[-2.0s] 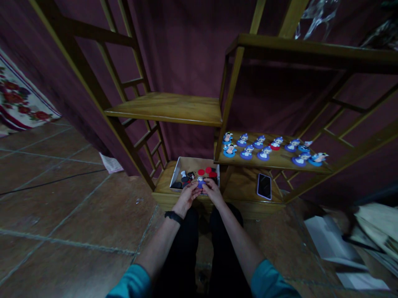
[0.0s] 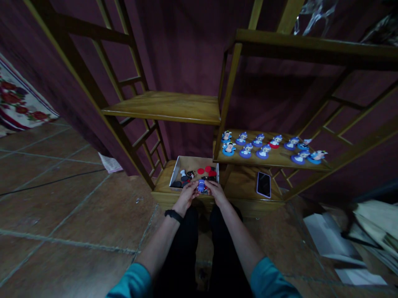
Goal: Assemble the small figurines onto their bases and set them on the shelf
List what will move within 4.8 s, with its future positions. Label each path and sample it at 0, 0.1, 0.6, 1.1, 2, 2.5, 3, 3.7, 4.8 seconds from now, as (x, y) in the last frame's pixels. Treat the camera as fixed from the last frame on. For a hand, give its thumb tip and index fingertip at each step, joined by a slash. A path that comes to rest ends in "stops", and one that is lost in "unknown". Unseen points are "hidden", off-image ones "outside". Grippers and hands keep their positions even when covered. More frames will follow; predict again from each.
left hand: (199, 182)/(199, 185) (199, 182)/(199, 186) (200, 183)/(199, 188) (200, 186)/(199, 184) stops
right hand: (205, 182)/(204, 184) (205, 182)/(204, 185) (204, 184)/(204, 182) (204, 185)/(203, 182) (203, 186)/(204, 182) (204, 188)/(205, 182) (207, 190)/(205, 182) (208, 192)/(205, 182) (203, 188)/(204, 184)

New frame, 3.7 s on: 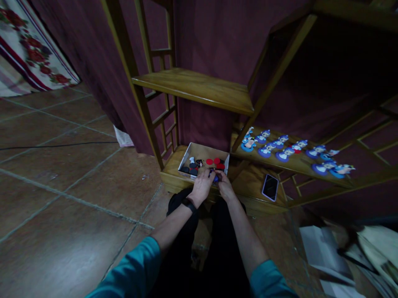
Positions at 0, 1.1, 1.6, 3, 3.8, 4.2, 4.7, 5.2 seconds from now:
small white and purple figurine on a purple base: (216, 178) (210, 173) (210, 173) (213, 173) (210, 170) (209, 170) (211, 172) (213, 176)
right hand: (216, 182)/(215, 172) (213, 178)/(214, 174) (211, 178)/(213, 175) (257, 188)/(253, 182) (320, 166)/(326, 165) (319, 165)/(325, 165) (329, 173)/(339, 169) (223, 190)/(223, 180)

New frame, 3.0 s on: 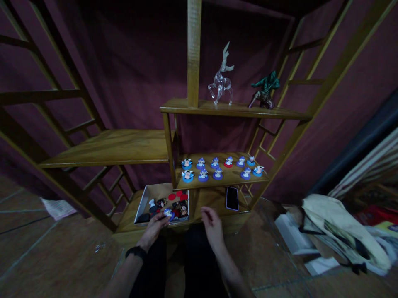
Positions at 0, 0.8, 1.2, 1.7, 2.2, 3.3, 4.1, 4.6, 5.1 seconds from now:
right hand: (204, 214)/(201, 209) (244, 175)/(249, 172) (243, 175)/(249, 172) (246, 181)/(252, 174) (180, 228)/(178, 218) (176, 220)/(177, 217) stops

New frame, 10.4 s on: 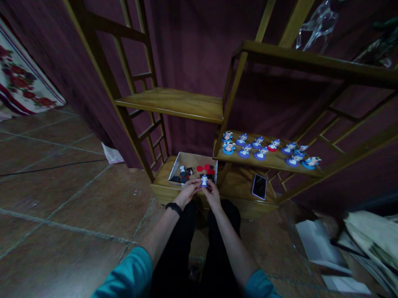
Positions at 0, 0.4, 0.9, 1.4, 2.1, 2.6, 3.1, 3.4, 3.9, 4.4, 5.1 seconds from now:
left hand: (202, 183)/(202, 181) (204, 183)/(203, 182) (203, 182)/(202, 182) (204, 182)/(203, 182) (205, 186)/(205, 183) (206, 187)/(203, 183) (205, 185)/(203, 183) (205, 185)/(203, 183) (204, 187)/(206, 184) (206, 187)/(208, 183) (202, 192)/(207, 183)

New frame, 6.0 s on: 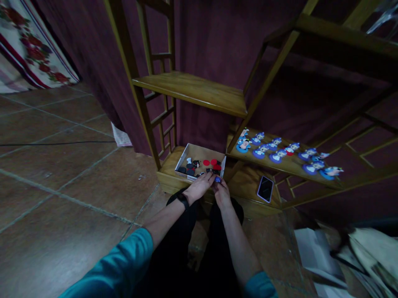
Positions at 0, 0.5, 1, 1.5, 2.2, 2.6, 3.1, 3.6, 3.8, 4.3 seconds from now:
small white and purple figurine on a purple base: (218, 180) (218, 181) (213, 179) (213, 176) (212, 177) (210, 178) (215, 182) (262, 183) (303, 165) (295, 157)
left hand: (209, 182)/(218, 177) (210, 184)/(219, 178) (210, 185)/(214, 181) (214, 184)/(215, 181) (211, 184)/(209, 181) (210, 185)/(207, 179) (214, 191)/(211, 184) (214, 184)/(212, 181) (214, 182)/(212, 180) (212, 181)/(211, 179)
right hand: (215, 183)/(217, 177) (216, 183)/(217, 177) (214, 183)/(214, 180) (214, 183)/(215, 177) (210, 183)/(213, 180) (212, 184)/(211, 178) (214, 185)/(214, 180) (262, 185)/(263, 179) (305, 167)/(310, 159) (294, 159)/(297, 150)

